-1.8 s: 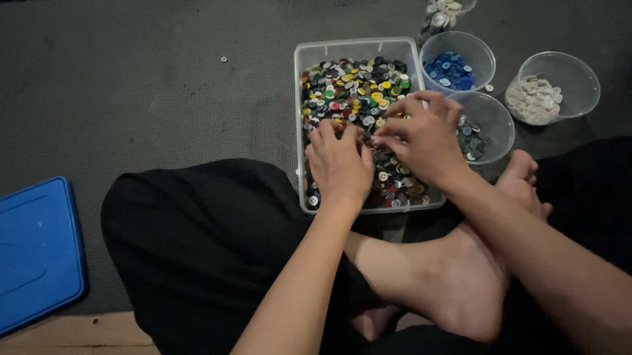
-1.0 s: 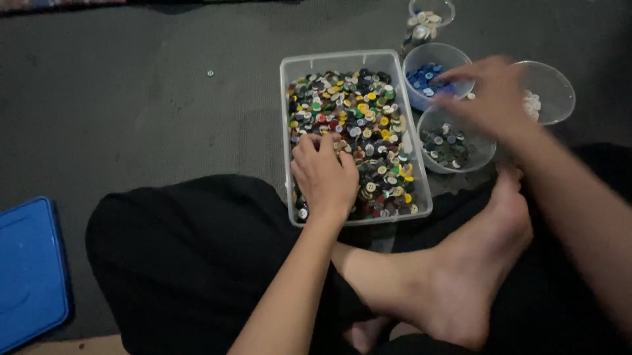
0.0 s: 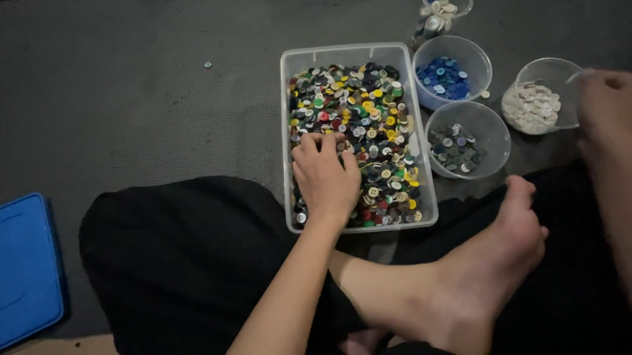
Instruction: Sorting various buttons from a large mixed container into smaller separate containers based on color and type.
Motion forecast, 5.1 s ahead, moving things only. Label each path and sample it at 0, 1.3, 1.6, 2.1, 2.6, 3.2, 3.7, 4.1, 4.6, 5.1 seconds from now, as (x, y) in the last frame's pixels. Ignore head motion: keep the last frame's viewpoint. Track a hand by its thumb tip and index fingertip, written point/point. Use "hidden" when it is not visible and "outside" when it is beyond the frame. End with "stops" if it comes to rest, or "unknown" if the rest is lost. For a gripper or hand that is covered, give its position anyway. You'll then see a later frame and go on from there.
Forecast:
left hand: (346, 155)/(342, 141) (313, 167)/(311, 165) (311, 170)/(309, 160) (307, 178)/(310, 161) (346, 202)/(337, 176) (344, 195)/(336, 185) (356, 204)/(351, 186) (330, 178)/(331, 171) (317, 169)/(322, 160) (307, 165)/(313, 143)
right hand: (591, 77)/(590, 76) (418, 106)/(420, 102) (399, 153)/(392, 148) (386, 182)/(377, 166) (391, 184)/(388, 167) (376, 193)/(377, 183) (405, 133)/(406, 141) (412, 180)/(405, 165) (411, 186)/(408, 151) (401, 149)/(398, 134)

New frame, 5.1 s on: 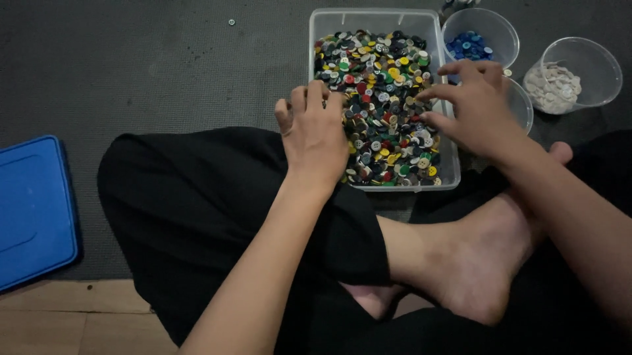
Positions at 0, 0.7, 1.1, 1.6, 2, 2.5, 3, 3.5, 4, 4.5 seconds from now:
small white button: hidden (404, 99) (444, 89) hidden hidden hidden hidden hidden hidden hidden
purple-gray button: hidden hidden hidden hidden hidden hidden (373, 150) (372, 149) (387, 135) hidden
left hand: (329, 124)/(337, 101) (345, 133)/(346, 124) (351, 138)/(357, 128) (344, 133)/(355, 117) (352, 137)/(361, 130) (365, 150)/(362, 140) (356, 136)/(350, 133) (358, 146)/(353, 139) (380, 138)/(369, 139) (336, 106)/(342, 76)
right hand: (425, 116)/(422, 100) (408, 101)/(416, 98) (449, 90)/(450, 87) (620, 74)/(627, 52) (460, 124)/(445, 109) (383, 160)/(385, 144) (381, 153)/(380, 142) (382, 151)/(381, 145) (392, 147)/(390, 134) (486, 101)/(511, 80)

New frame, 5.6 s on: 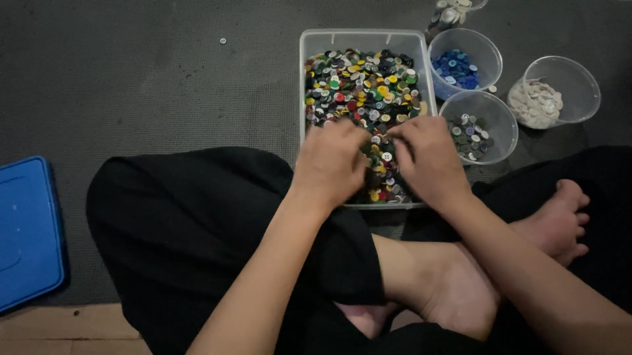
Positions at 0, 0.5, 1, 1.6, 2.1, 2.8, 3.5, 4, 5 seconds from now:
left hand: (359, 158)/(365, 142) (289, 125)/(288, 109) (309, 136)/(310, 118) (305, 124)/(308, 126) (330, 125)/(320, 127) (355, 129)/(360, 116) (342, 138)/(356, 99) (361, 151)/(355, 147) (348, 138)/(341, 136)
right hand: (397, 142)/(391, 136) (371, 169)/(359, 154) (361, 149)/(360, 135) (352, 148)/(342, 144) (353, 148)/(353, 148) (496, 116)/(492, 109) (488, 91)/(492, 100) (445, 121)/(441, 112) (442, 95)/(432, 102)

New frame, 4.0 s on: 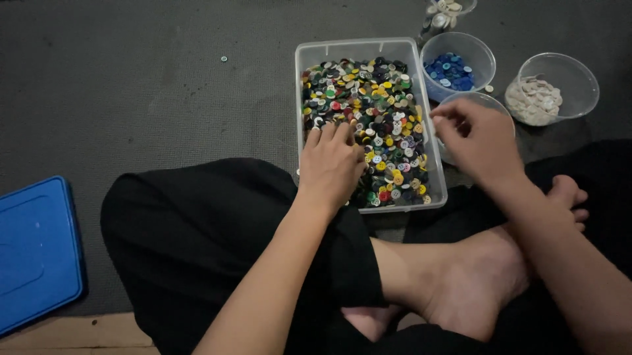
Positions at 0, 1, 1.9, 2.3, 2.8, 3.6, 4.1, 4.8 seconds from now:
left hand: (359, 159)/(354, 155) (346, 146)/(339, 145) (339, 131)/(330, 145) (350, 133)/(342, 141) (325, 128)/(327, 117) (341, 158)/(335, 148) (361, 143)/(353, 140) (339, 187)/(332, 182)
right hand: (440, 125)/(436, 117) (435, 100)/(427, 107) (399, 126)/(392, 116) (364, 132)/(362, 131) (378, 125)/(372, 131) (385, 165)/(401, 164) (387, 130)/(379, 130) (405, 166)/(392, 158)

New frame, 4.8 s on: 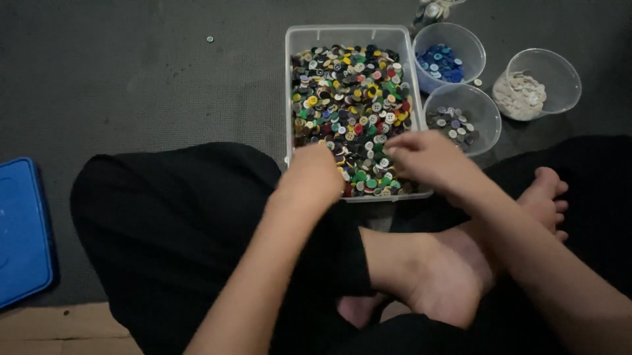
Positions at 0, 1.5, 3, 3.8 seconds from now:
left hand: (331, 174)/(324, 170) (319, 130)/(310, 112) (326, 139)/(328, 109) (347, 110)/(344, 106)
right hand: (397, 156)/(384, 148) (405, 141)/(390, 136) (456, 66)/(460, 47) (361, 107)/(360, 104)

